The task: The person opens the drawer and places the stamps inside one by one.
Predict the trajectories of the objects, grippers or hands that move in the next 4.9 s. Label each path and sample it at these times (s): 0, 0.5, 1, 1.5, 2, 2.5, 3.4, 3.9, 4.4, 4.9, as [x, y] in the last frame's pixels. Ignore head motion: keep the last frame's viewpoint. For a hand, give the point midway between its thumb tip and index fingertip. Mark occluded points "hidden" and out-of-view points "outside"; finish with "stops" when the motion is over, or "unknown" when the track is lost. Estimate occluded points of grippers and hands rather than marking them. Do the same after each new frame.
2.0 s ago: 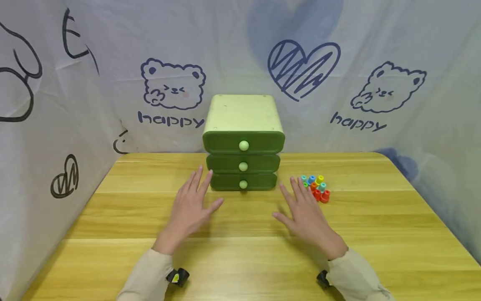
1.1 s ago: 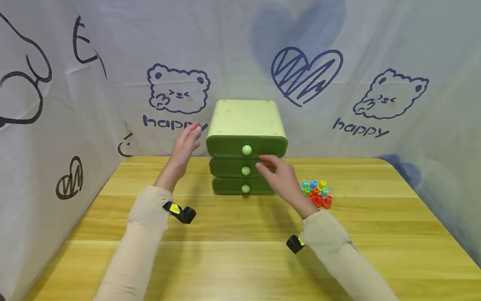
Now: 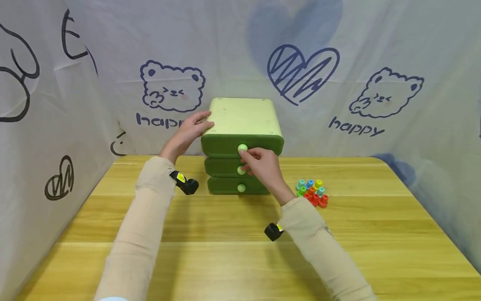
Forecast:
green drawer with round knob: [242, 145] [242, 145] [242, 147] [243, 152] [243, 160] [243, 167] [244, 175] [243, 179] stops
right hand: [239, 153] [237, 152] [237, 156] [239, 162] [240, 171] [240, 180] [241, 189] [240, 194] [242, 197] [287, 193]

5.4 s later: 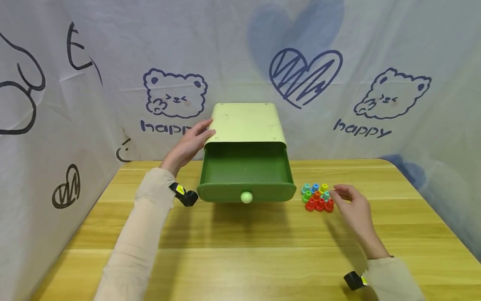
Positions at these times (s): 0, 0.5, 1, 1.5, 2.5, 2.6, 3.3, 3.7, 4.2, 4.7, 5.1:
small red stamp: [329, 206] [329, 206] [330, 205] [330, 204] [319, 178] [317, 175] [306, 159] [294, 149] [270, 147] [239, 147] [224, 151]
right hand: [326, 186] [327, 195] [322, 199] [323, 200] [312, 175] [309, 172] [299, 158] [287, 150] [266, 148] [235, 148] [221, 151]

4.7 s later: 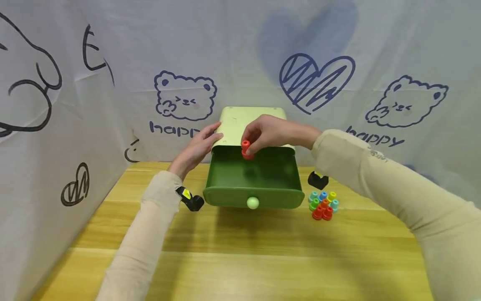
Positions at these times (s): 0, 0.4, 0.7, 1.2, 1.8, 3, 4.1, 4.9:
small red stamp: [247, 150] [233, 154] [230, 166] [229, 170] [233, 175] stops
right hand: [243, 151] [229, 154] [227, 165] [227, 169] [230, 174] [242, 162] [305, 164] [320, 188]

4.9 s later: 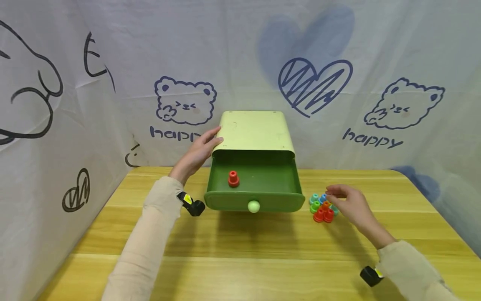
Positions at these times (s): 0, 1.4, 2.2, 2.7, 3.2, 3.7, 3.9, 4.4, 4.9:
small red stamp: [328, 217] [329, 216] [332, 206] [324, 192] [319, 183] [317, 170] [314, 164] [297, 156] [276, 152]
right hand: [321, 190] [324, 211] [326, 200] [318, 187] [314, 179] [311, 166] [308, 161] [290, 154] [271, 152]

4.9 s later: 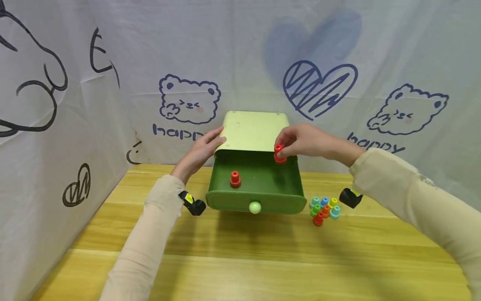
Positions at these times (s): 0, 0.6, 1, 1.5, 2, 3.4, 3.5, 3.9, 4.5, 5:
small red stamp: [280, 154] [259, 164] [253, 173] [254, 182] stops
right hand: [275, 153] [254, 162] [249, 172] [251, 180] [250, 179] [312, 196] [313, 197] [316, 206] [313, 213] [316, 213]

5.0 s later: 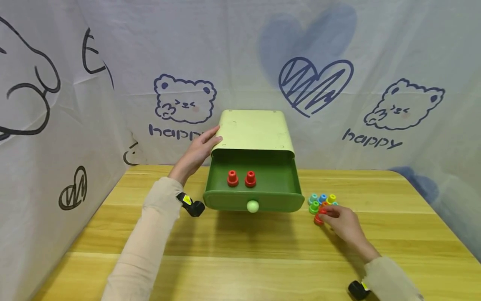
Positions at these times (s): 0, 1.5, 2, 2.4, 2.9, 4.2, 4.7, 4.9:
small red stamp: [320, 217] [319, 185] [315, 174] [308, 167] [293, 164] [271, 174] [268, 177] [266, 179]
right hand: [315, 210] [313, 178] [308, 170] [301, 164] [287, 163] [267, 173] [263, 175] [262, 177]

